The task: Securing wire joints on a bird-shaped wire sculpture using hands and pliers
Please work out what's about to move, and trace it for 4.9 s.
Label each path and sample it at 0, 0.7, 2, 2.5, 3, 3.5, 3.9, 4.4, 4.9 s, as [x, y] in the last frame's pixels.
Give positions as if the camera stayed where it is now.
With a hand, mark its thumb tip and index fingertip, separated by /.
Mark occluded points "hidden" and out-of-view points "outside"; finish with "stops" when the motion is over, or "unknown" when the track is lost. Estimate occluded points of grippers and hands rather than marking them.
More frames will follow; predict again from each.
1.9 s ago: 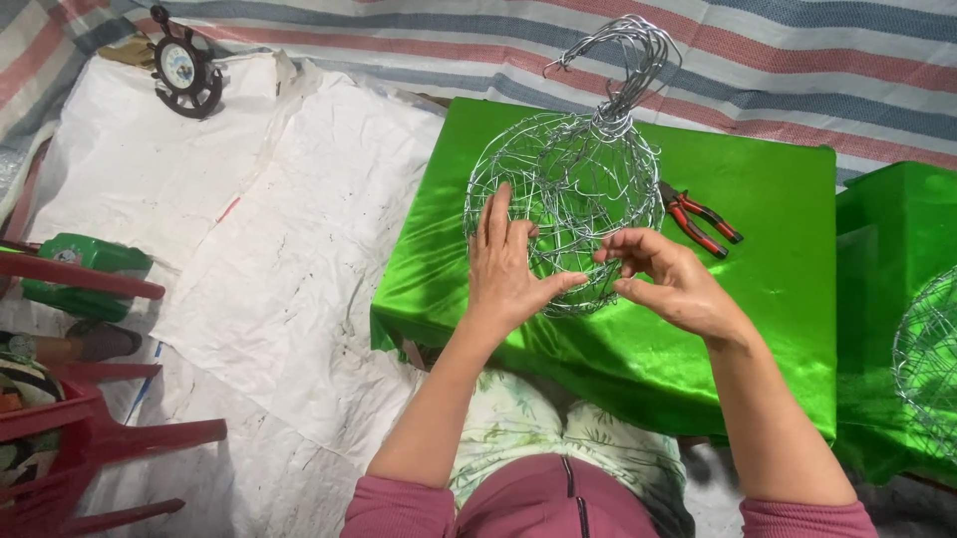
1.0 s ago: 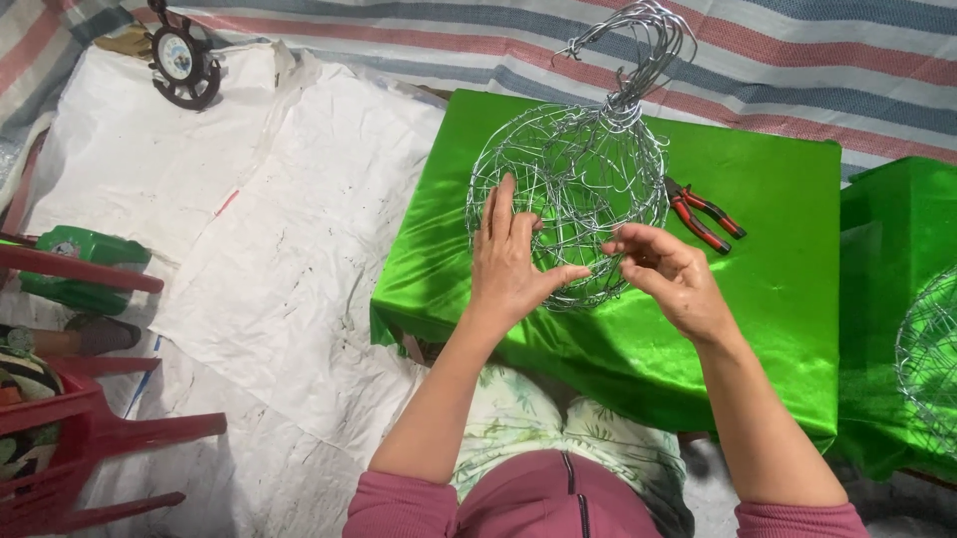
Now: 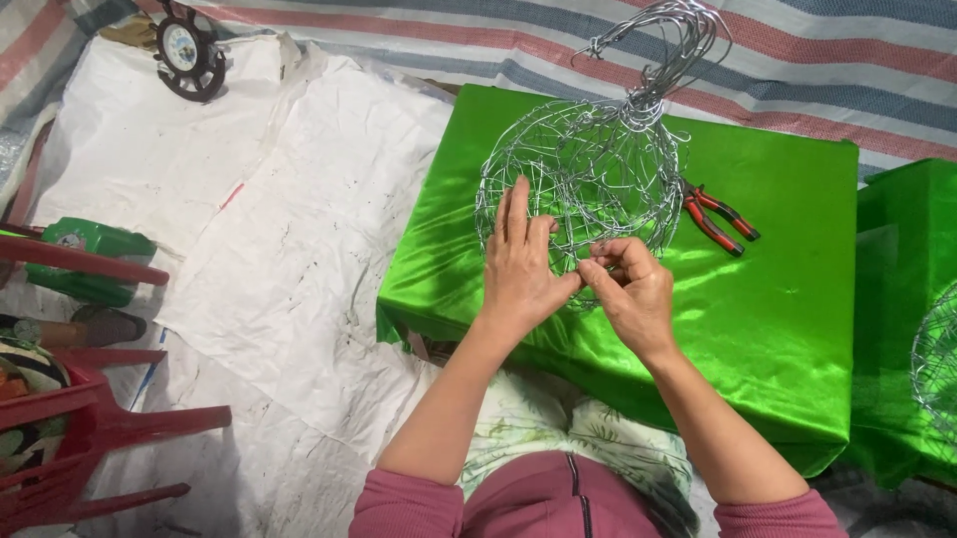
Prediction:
silver wire bird sculpture with curved neck: [592, 176] [591, 176] [590, 174] [594, 172] [589, 161] [605, 165] [614, 179] [623, 235] [627, 205]
left hand: [577, 267]/[551, 236] [585, 274]/[552, 238] [592, 267]/[553, 236] [593, 269]/[553, 233] [549, 234]/[538, 206] [593, 232]/[599, 214] [614, 254]/[628, 240] [640, 292]/[658, 283] [646, 259]/[647, 239]
right hand: [585, 263]/[597, 251] [590, 262]/[600, 265] [601, 253]/[614, 244] [597, 260]/[608, 248] [609, 249]/[608, 246] [613, 246]/[620, 238] [646, 265]/[649, 260] [674, 303]/[675, 294] [707, 267]/[697, 253]

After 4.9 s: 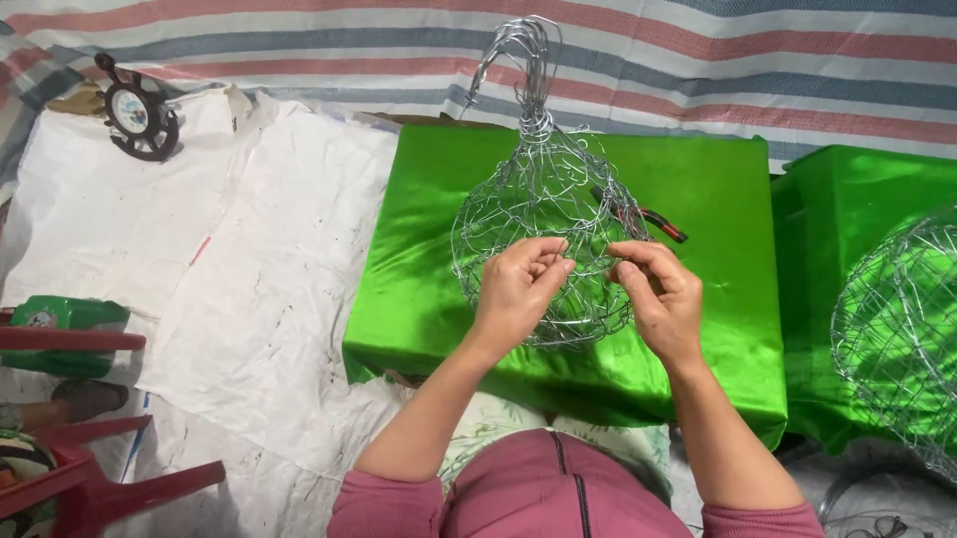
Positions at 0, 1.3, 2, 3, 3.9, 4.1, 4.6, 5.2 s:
left hand: [565, 263]/[565, 245] [567, 275]/[546, 230] [539, 253]/[508, 223] [525, 235]/[502, 222] [527, 236]/[503, 221] [531, 234]/[507, 218] [532, 234]/[506, 220] [507, 253]/[488, 224]
right hand: [621, 263]/[611, 251] [584, 312]/[589, 279] [571, 318]/[579, 302] [598, 301]/[598, 285] [594, 290]/[626, 247] [564, 311]/[569, 290] [562, 318]/[574, 282] [576, 285]/[598, 261]

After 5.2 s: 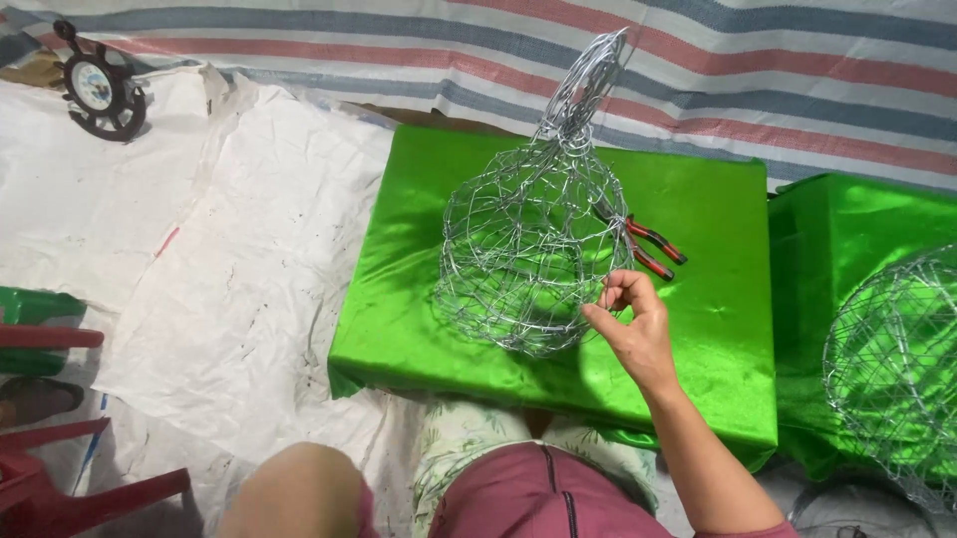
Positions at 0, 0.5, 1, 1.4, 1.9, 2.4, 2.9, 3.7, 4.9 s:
left hand: [523, 292]/[504, 261] [497, 300]/[473, 269] [470, 358]/[445, 322] [499, 264]/[460, 217] [499, 251]/[466, 210] [497, 251]/[464, 212] [504, 249]/[471, 211] [505, 250]/[473, 214] [520, 253]/[483, 216]
right hand: [581, 310]/[604, 285] [588, 313]/[604, 291] [595, 307]/[614, 285] [593, 290]/[605, 269] [581, 321]/[588, 286] [571, 326]/[578, 309] [561, 318]/[570, 297] [568, 329]/[572, 303] [574, 318]/[579, 295]

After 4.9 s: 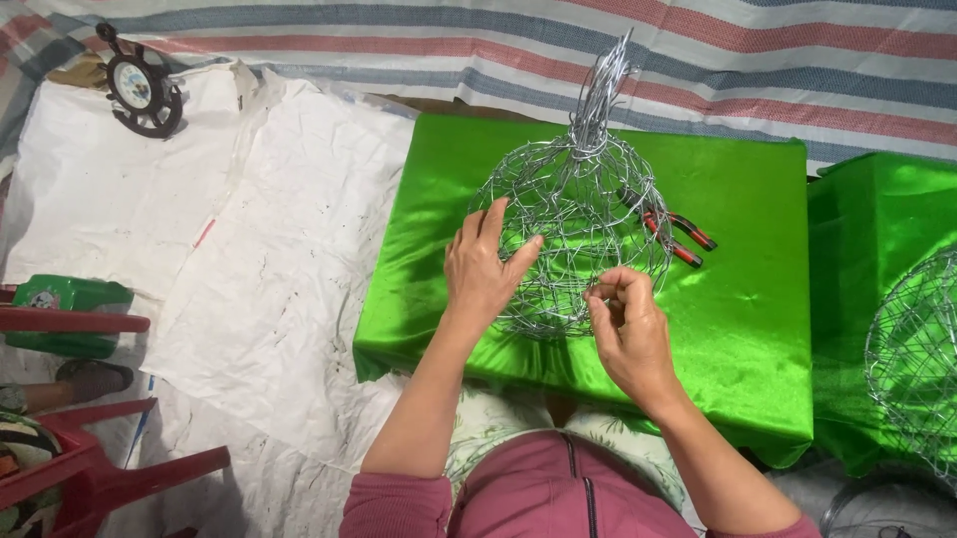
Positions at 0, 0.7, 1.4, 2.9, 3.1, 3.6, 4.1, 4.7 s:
left hand: [540, 236]/[502, 200] [541, 236]/[503, 202] [543, 235]/[505, 204] [555, 237]/[515, 210] [553, 237]/[514, 211] [538, 244]/[497, 214] [551, 237]/[504, 213] [571, 274]/[521, 225]
right hand: [596, 303]/[601, 280] [593, 272]/[594, 253] [602, 285]/[601, 261] [592, 290]/[597, 240] [585, 304]/[589, 250] [572, 314]/[574, 260] [642, 213]/[664, 155] [685, 46]/[697, 62]

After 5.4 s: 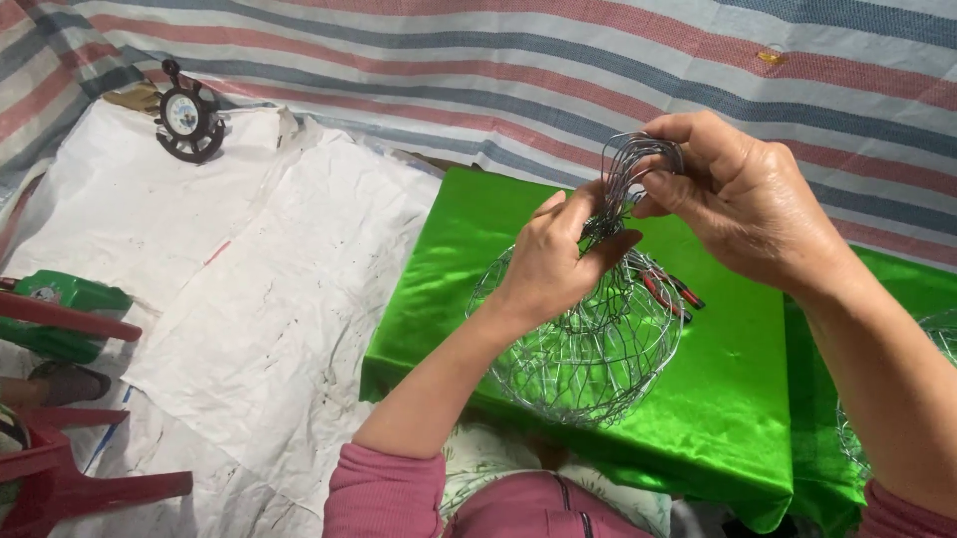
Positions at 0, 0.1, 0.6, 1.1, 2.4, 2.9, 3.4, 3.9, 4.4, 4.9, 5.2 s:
silver wire bird sculpture with curved neck: [585, 299] [590, 300] [580, 265] [565, 269] [575, 278] [572, 277] [570, 283] [571, 289] [575, 296] [584, 300] [586, 301]
left hand: [635, 242]/[617, 192] [637, 244]/[622, 215] [626, 223]/[615, 197] [626, 217]/[604, 206] [636, 260]/[608, 176] [630, 244]/[601, 184] [622, 239]/[599, 195] [625, 238]/[607, 215] [619, 242]/[605, 235] [612, 253]/[609, 228] [608, 253]/[612, 218]
right hand: [646, 180]/[640, 142] [647, 188]/[640, 143] [652, 171]/[652, 134] [628, 206]/[629, 171] [598, 274]/[600, 217] [591, 228]/[581, 210] [573, 218]/[570, 200] [625, 295]/[611, 231] [622, 297]/[617, 247] [626, 292]/[593, 236] [627, 287]/[605, 219]

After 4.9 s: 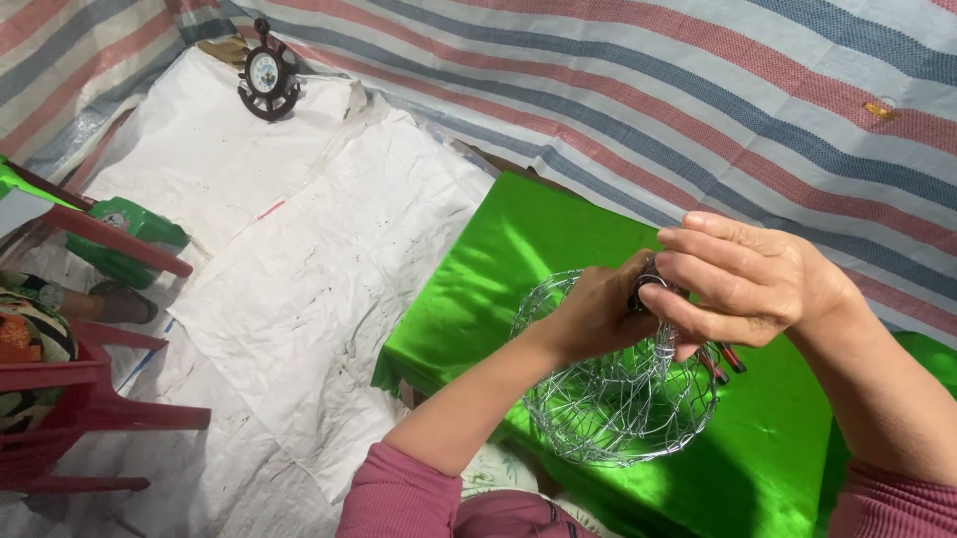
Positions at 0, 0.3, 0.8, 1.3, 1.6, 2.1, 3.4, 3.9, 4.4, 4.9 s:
silver wire bird sculpture with curved neck: [621, 353] [623, 356] [621, 359] [624, 352] [628, 351] [639, 349] [646, 348] [638, 344] [640, 329] [674, 345]
left hand: [661, 306]/[663, 279] [656, 304]/[669, 270] [662, 294]/[669, 265] [655, 325]/[647, 248] [654, 327]/[632, 288] [635, 300]/[637, 273] [641, 289]/[646, 259] [642, 272]/[653, 266] [609, 299]/[602, 270] [639, 324]/[650, 309]
right hand: [669, 361]/[646, 293] [673, 360]/[663, 280] [673, 352]/[656, 272] [709, 270]/[707, 218] [671, 295]/[662, 279] [693, 282]/[683, 267] [675, 279]/[673, 274] [681, 278]/[680, 274] [659, 295]/[697, 246] [726, 303]/[733, 267]

